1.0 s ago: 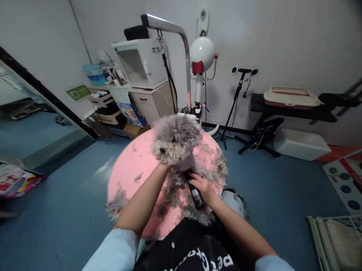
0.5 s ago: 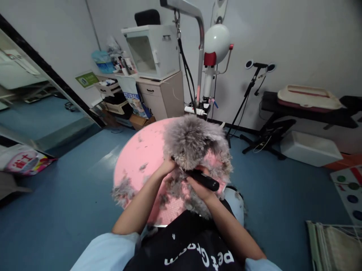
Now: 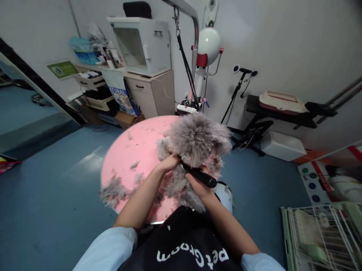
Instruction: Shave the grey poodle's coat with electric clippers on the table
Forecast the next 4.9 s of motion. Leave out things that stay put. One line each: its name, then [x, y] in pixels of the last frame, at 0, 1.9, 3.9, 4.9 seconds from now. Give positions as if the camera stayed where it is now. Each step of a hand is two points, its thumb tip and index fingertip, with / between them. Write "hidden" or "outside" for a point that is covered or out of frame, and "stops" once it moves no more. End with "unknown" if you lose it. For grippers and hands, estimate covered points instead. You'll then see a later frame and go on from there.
black electric clippers: [201, 176] [214, 169] [205, 181] [222, 189]
left hand: [185, 158]/[187, 156] [185, 159]/[182, 165] [190, 157]/[192, 162] unknown
right hand: [188, 174]/[194, 167] [199, 170]/[204, 165] [197, 184]/[198, 180] [204, 182]/[210, 176]

